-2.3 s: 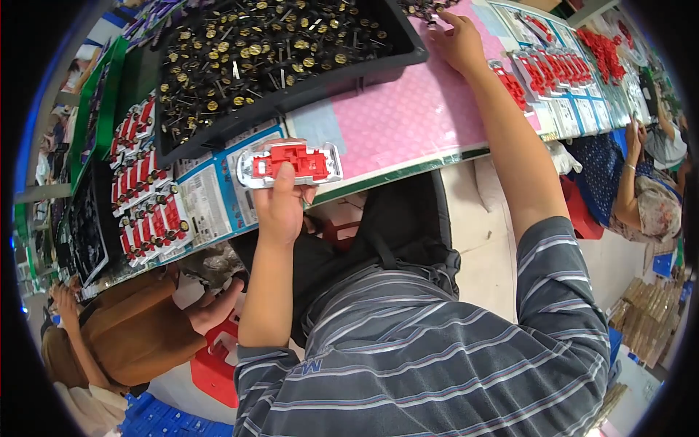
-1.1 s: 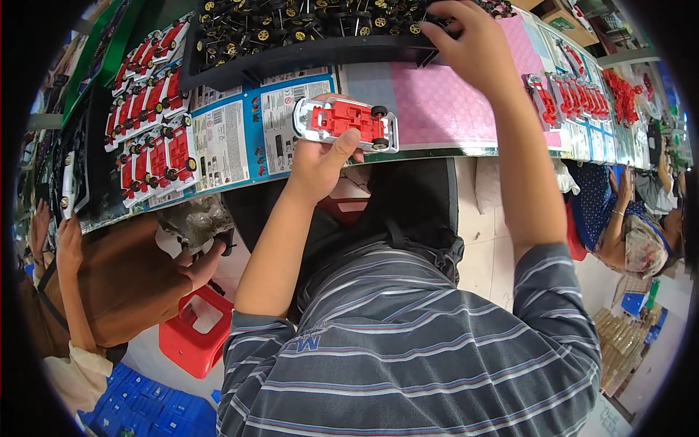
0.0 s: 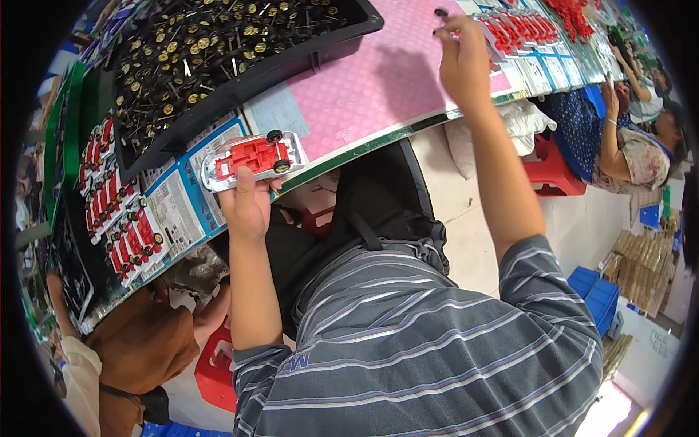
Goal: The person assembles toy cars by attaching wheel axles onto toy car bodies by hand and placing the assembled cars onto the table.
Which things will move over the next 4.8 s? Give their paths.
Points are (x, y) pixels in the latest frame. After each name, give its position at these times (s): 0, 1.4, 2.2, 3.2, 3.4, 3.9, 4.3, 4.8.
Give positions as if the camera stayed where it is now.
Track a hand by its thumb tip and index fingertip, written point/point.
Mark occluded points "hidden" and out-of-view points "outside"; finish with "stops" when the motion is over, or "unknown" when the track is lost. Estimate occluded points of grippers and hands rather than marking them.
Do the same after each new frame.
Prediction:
red and white toy car: (252, 160) (257, 188) (119, 305) hidden hidden hidden hidden hidden
red and white toy car: (469, 45) (469, 45) (469, 45) (471, 41) (452, 63) (273, 159) (264, 156) (260, 158)
axle with black wheels: (278, 152) (285, 187) hidden hidden hidden hidden hidden hidden
axle with black wheels: (441, 23) (221, 191) hidden hidden hidden hidden hidden hidden
axle with black wheels: hidden outside outside outside outside (453, 21) (292, 134) (270, 159)
left hand: (238, 166)/(241, 138) (253, 198)/(255, 166) (107, 309)/(110, 302) (123, 261)/(116, 259) (255, 206)/(257, 193) (254, 153)/(257, 130) (269, 155)/(254, 134) (264, 159)/(253, 138)
right hand: (445, 37)/(449, 31) (320, 109)/(323, 96) (442, 69)/(449, 62) (476, 62)/(483, 64) (469, 78)/(462, 79) (439, 23)/(462, 18) (318, 151)/(309, 111) (300, 173)/(285, 125)

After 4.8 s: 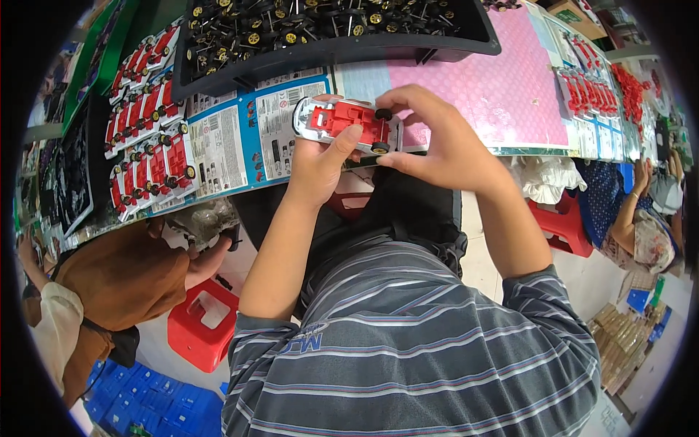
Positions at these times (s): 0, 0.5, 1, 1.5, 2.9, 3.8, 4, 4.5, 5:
red and white toy car: (347, 125) (349, 128) (358, 131) (343, 135) (200, 147) stops
red and white toy car: (571, 93) (571, 93) (571, 93) (571, 93) (571, 93) (564, 96) (438, 142) (347, 113) (352, 110)
axle with black wheels: (382, 131) (380, 135) (390, 149) (370, 148) (203, 166) stops
axle with black wheels: hidden (406, 17) (345, 101) (314, 126) (195, 123) stops
left hand: (357, 127)/(342, 102) (358, 129)/(345, 104) (378, 148)/(360, 104) (353, 137)/(358, 127) (210, 196)/(218, 187) (372, 141)/(376, 138) (435, 140)/(424, 102) (349, 106)/(353, 85) (353, 100)/(360, 82)
right hand: (388, 155)/(390, 104) (413, 17)/(415, 8) (356, 84)/(366, 65) (374, 105)/(377, 93) (245, 169)/(238, 140) (567, 126)/(572, 120) (508, 151)/(516, 144) (496, 14)/(499, 7) (498, 17)/(501, 12)

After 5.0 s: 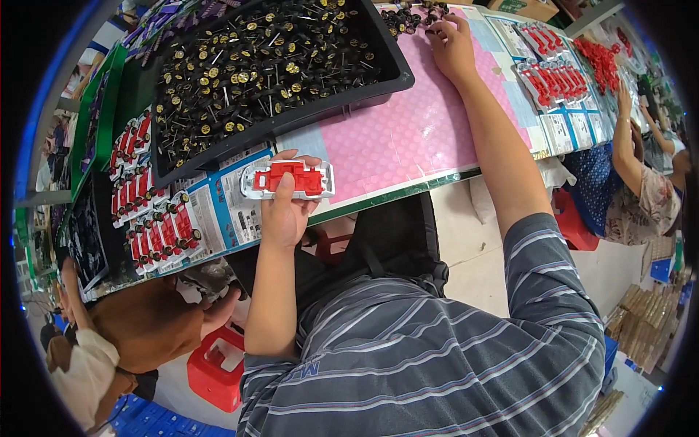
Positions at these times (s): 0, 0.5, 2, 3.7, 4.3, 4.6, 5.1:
red and white toy car: (287, 180) (291, 188) (268, 196) (298, 186) (281, 203) (283, 202) (263, 228)
axle with black wheels: (436, 29) (345, 172) (308, 188) hidden (316, 205) (318, 205) (288, 233)
axle with black wheels: hidden hidden (348, 70) (278, 188) (272, 183) (273, 183) (250, 201)
left hand: (283, 174)/(295, 151) (308, 182)/(304, 151) (294, 190)/(297, 157) (345, 208)/(330, 178) (316, 214)/(314, 158) (318, 212)/(309, 157) (264, 212)/(281, 186)
right hand: (430, 34)/(432, 28) (360, 185)/(365, 156) (354, 69)/(350, 61) (289, 199)/(284, 158) (331, 220)/(331, 173) (329, 223)/(327, 173) (371, 137)/(378, 128)

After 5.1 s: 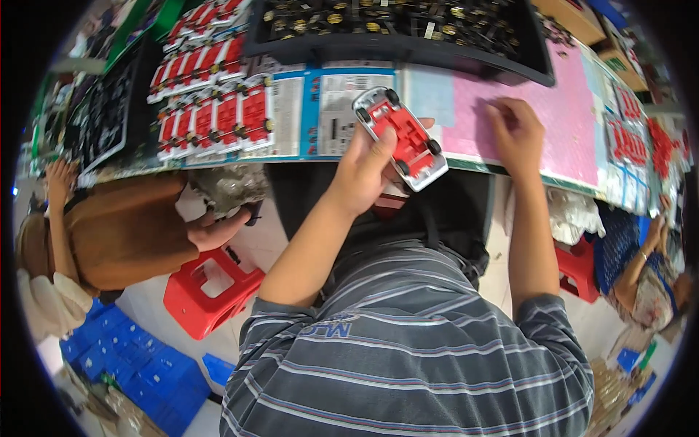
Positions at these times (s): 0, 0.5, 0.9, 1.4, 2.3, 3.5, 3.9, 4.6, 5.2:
red and white toy car: (400, 139) (163, 168) (205, 166) (313, 113) (254, 119) (210, 121) stops
red and white toy car: (616, 140) (616, 140) (616, 140) (616, 140) (616, 140) (616, 140) (616, 142) (425, 116) (419, 118)
axle with black wheels: (417, 157) (174, 178) (215, 184) (320, 133) (252, 134) (208, 137) stops
axle with black wheels: (378, 107) (143, 156) (188, 139) (303, 87) (252, 93) (213, 98) stops
axle with black wheels: hidden hidden hidden hidden hidden hidden hidden (563, 56) (480, 130)
left hand: (384, 126)/(402, 109) (145, 169)/(154, 159) (183, 160)/(198, 151) (303, 106)/(302, 104) (186, 171)/(182, 172) (267, 178)/(277, 172) (435, 161)/(437, 157) (433, 132)/(417, 93) (433, 141)/(425, 100)
right hand: (492, 108)/(499, 104) (493, 107)/(495, 103) (495, 107)/(496, 103) (421, 139)/(421, 113) (268, 156)/(277, 110) (595, 151)/(608, 143) (610, 161)/(615, 160) (559, 57)/(563, 52) (482, 150)/(502, 128)

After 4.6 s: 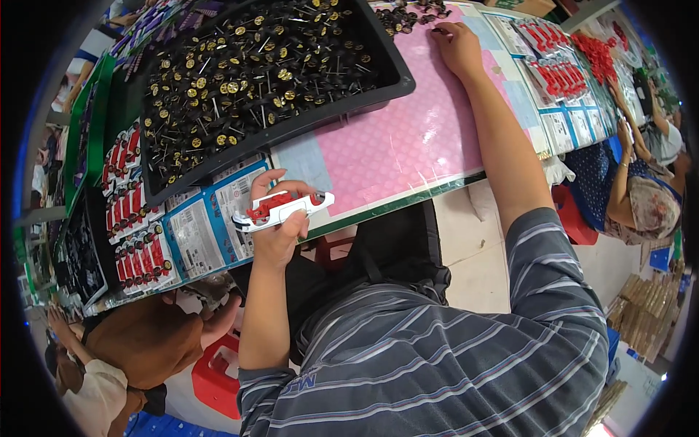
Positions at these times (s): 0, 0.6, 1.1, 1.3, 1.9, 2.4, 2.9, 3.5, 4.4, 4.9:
red and white toy car: (283, 209) (282, 210) (283, 209) (281, 207) (290, 199) (295, 202) (298, 203) (232, 232) (178, 248) (175, 252)
axle with black wheels: (440, 31) (346, 187) (309, 203) (310, 198) (322, 195) (331, 205) (332, 209) (256, 234) (186, 260) (182, 264)
axle with black wheels: hidden hidden hidden hidden (293, 148) (266, 198) (275, 199) (208, 228) (167, 233) (165, 232)
left hand: (303, 213)/(285, 175) (308, 219)/(291, 180) (309, 220)/(298, 187) (304, 217)/(292, 183) (312, 215)/(299, 179) (319, 219)/(312, 188) (320, 221)/(316, 193) (235, 239)/(236, 217) (200, 245)/(166, 254) (189, 263)/(154, 273)
right hand: (435, 34)/(439, 26) (357, 203)/(365, 174) (323, 218)/(316, 184) (324, 97)/(323, 76) (295, 140)/(301, 128) (276, 183)/(277, 170) (282, 180)/(282, 169) (350, 148)/(356, 143) (367, 148)/(370, 143) (491, 124)/(497, 112)

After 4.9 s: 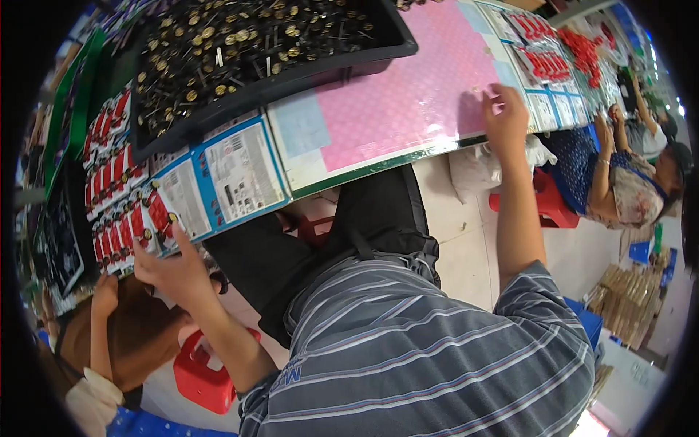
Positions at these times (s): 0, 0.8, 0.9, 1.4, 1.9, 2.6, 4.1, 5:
red and white toy car: (529, 64) (449, 97) (341, 158) (292, 146) (289, 138) (286, 143) (183, 186) (181, 190)
red and white toy car: hidden hidden hidden hidden hidden hidden (476, 84) (525, 78)
axle with black wheels: hidden hidden hidden outside (322, 137) (316, 140) (201, 191) (183, 202)
axle with black wheels: hidden hidden hidden hidden hidden (338, 31) (165, 181) (171, 168)
left hand: (175, 226)/(136, 238) (360, 183)/(342, 147) (354, 166)/(346, 137) (310, 151)/(302, 127) (303, 145)/(308, 122) (307, 143)/(315, 130) (215, 234)/(227, 229) (293, 189)/(297, 186)
right hand: (488, 99)/(493, 88) (485, 137)/(488, 131) (445, 139)/(450, 127) outside (337, 162)/(326, 118) (332, 24)/(330, 16) (213, 203)/(215, 171) (527, 102)/(531, 97)

